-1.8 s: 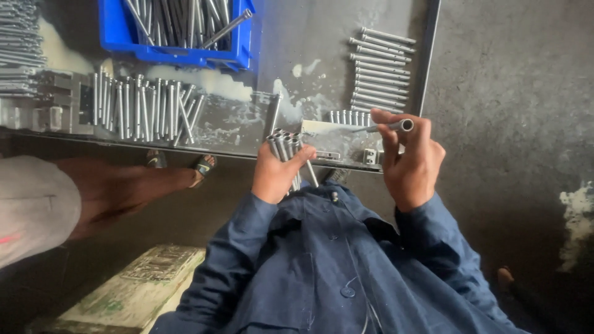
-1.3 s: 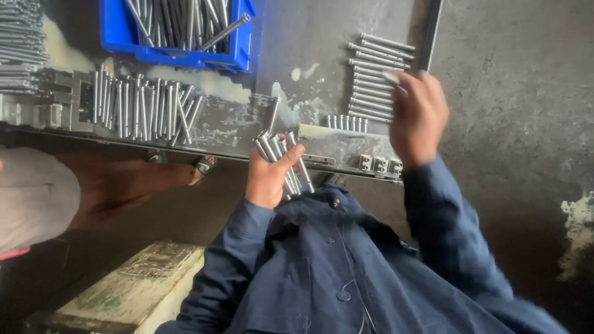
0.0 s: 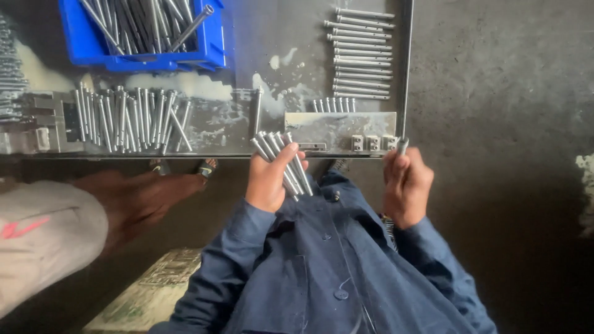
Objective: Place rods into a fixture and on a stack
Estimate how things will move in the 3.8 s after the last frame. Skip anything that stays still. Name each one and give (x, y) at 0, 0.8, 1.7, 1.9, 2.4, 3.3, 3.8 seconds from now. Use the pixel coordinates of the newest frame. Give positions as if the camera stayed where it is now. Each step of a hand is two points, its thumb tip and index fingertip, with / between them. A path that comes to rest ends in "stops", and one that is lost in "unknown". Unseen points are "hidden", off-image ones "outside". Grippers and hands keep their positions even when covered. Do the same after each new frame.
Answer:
bunch of steel rods: (281, 161) (267, 159) (319, 160) (303, 150) (325, 150) (336, 155) (338, 156)
steel rod: (401, 151) (369, 120) hidden hidden hidden hidden hidden
left hand: (298, 145)/(291, 143) (280, 139)/(272, 138) (343, 145)/(337, 146) (328, 145)/(323, 141) (317, 163)/(318, 143) (319, 142)/(323, 152) (317, 140)/(322, 152)
right hand: (404, 159)/(384, 161) (352, 116)/(352, 116) (386, 160)/(367, 170) (389, 157)/(370, 166) (390, 148)/(375, 167) (388, 155)/(377, 170) (390, 159)/(376, 170)

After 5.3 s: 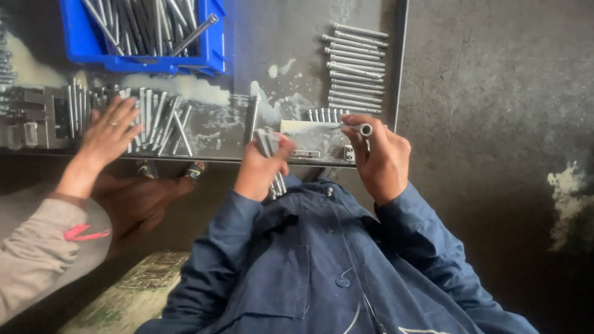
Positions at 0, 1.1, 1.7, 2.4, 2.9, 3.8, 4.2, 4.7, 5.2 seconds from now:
bunch of steel rods: (271, 160) (322, 168) (307, 150) (298, 144) (276, 167) (312, 160) (320, 160) (323, 163) (296, 154)
steel rod: hidden (344, 159) (372, 161) (364, 126) (366, 85) hidden hidden hidden hidden
steel rod: hidden hidden hidden hidden hidden (373, 165) (374, 163) (393, 158) (366, 136)
left hand: (296, 144)/(289, 143) (348, 155)/(344, 147) (299, 161)/(302, 138) (312, 155)/(296, 145) (291, 144)/(286, 144) (304, 165)/(309, 150) (309, 150)/(309, 155) (310, 149)/(313, 155) (316, 158)/(308, 151)
right hand: (345, 128)/(347, 121) (345, 158)/(345, 141) (374, 161)/(353, 170) (357, 124)/(367, 122) (362, 88)/(362, 78) (374, 167)/(354, 173) (375, 161)/(354, 173) (395, 162)/(369, 172) (357, 133)/(365, 130)

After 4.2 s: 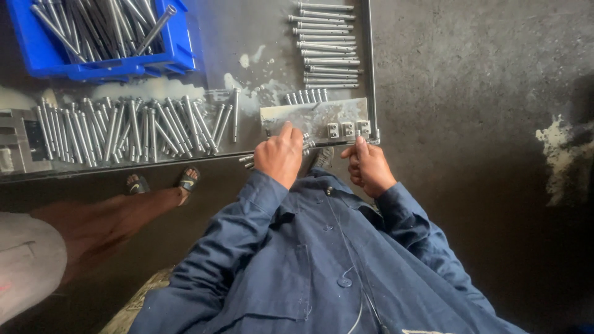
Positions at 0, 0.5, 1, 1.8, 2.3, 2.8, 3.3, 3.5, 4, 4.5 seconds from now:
bunch of steel rods: (304, 145) (308, 147) (278, 142) (277, 167) (300, 165) (307, 146) (316, 143) stops
steel rod: (359, 140) (375, 127) (342, 105) (328, 73) hidden hidden hidden hidden hidden hidden
steel rod: hidden hidden hidden hidden (356, 143) (368, 141) (376, 142) (368, 142) stops
left hand: (292, 137)/(293, 141) (293, 135)/(296, 141) (300, 143)/(291, 137) (283, 142)/(276, 135) (319, 148)/(321, 139) (309, 157)/(305, 142) (305, 145)/(306, 144) stops
right hand: (361, 137)/(341, 154) (378, 130)/(354, 146) (333, 104)/(341, 100) (326, 77)/(328, 68) (360, 146)/(349, 148) (369, 139)/(352, 156) (382, 138)/(366, 167) (369, 143)/(357, 156) (366, 140)/(349, 152) (366, 137)/(348, 156)

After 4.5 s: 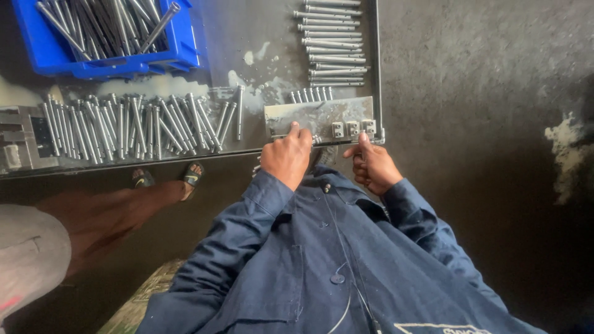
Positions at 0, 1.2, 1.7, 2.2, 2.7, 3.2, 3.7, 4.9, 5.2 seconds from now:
bunch of steel rods: (314, 141) (265, 164) (265, 157) (261, 159) (315, 158) (301, 144) (300, 151) (284, 156) (311, 161)
steel rod: (363, 138) (427, 103) (324, 103) (321, 19) hidden hidden hidden hidden hidden
steel rod: hidden hidden hidden hidden (343, 148) (366, 145) (376, 122) hidden hidden
left hand: (300, 142)/(300, 140) (302, 140)/(305, 143) (263, 125)/(269, 125) (256, 134)/(253, 129) (332, 138)/(331, 118) (305, 148)/(307, 133) (299, 155)/(304, 137) (293, 133)/(301, 134) (328, 135)/(331, 134)
right hand: (364, 135)/(344, 154) (430, 117)/(406, 131) (325, 103)/(330, 99) (326, 26)/(320, 17) (336, 137)/(330, 115) (368, 145)/(353, 153) (375, 119)/(380, 119) (350, 66)/(349, 70) (369, 145)/(353, 150)

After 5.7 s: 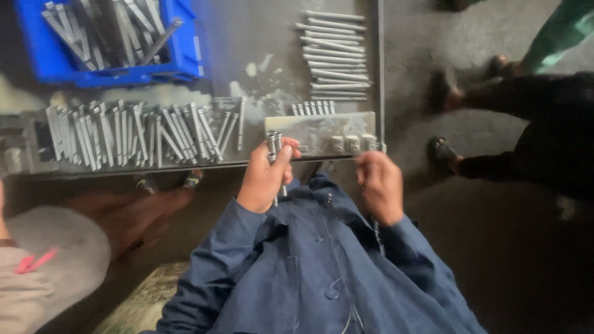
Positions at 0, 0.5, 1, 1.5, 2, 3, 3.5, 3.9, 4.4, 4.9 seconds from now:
bunch of steel rods: (276, 160) (273, 166) (268, 161) (303, 164) (290, 170) (257, 160) (258, 159) (260, 159) (265, 156) (300, 150)
steel rod: (373, 153) (330, 112) (324, 21) hidden hidden hidden hidden hidden hidden hidden
steel rod: hidden hidden hidden hidden (362, 156) (377, 143) (368, 147) (370, 147) (394, 116) (346, 97)
left hand: (289, 145)/(296, 144) (280, 145)/(287, 142) (258, 138)/(271, 129) (309, 141)/(313, 126) (299, 150)/(309, 135) (304, 144)/(303, 147) (305, 144)/(303, 145) (305, 143)/(303, 144) (311, 143)/(311, 143) (308, 152)/(304, 137)
right hand: (374, 154)/(358, 164) (328, 111)/(336, 108) (327, 28)/(328, 23) (345, 116)/(346, 125) (364, 159)/(347, 168) (382, 143)/(362, 158) (371, 148)/(354, 158) (371, 142)/(354, 158) (382, 121)/(377, 124) (333, 102)/(338, 96)

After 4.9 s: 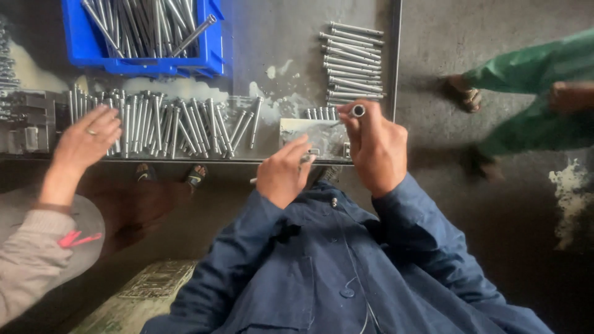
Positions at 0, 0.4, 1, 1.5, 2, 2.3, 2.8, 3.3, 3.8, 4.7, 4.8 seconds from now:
bunch of steel rods: (304, 159) (273, 173) hidden hidden hidden hidden hidden hidden hidden hidden hidden
steel rod: (355, 111) (342, 123) hidden hidden hidden hidden hidden hidden hidden hidden hidden
steel rod: hidden hidden (302, 155) (372, 161) (373, 161) (371, 154) (370, 157) (376, 122) (331, 123) hidden hidden
steel rod: hidden hidden (296, 182) (298, 152) (259, 168) (263, 160) (268, 162) (261, 168) (278, 170) (315, 156) (331, 142)
left hand: (312, 161)/(310, 146) (277, 147)/(283, 135) (298, 151)/(282, 122) (315, 145)/(323, 140) (317, 165)/(309, 150) (314, 146)/(310, 149) (307, 142)/(311, 145) (323, 159)/(312, 150) (285, 140)/(290, 129) (318, 143)/(309, 131) (339, 146)/(330, 131)
right hand: (343, 115)/(347, 110) (338, 125)/(338, 118) (366, 69)/(364, 70) (376, 168)/(363, 171) (375, 157)/(356, 173) (373, 152)/(361, 169) (371, 158)/(362, 171) (366, 125)/(368, 117) (332, 125)/(334, 120) (345, 105)/(345, 113) (336, 149)/(328, 147)

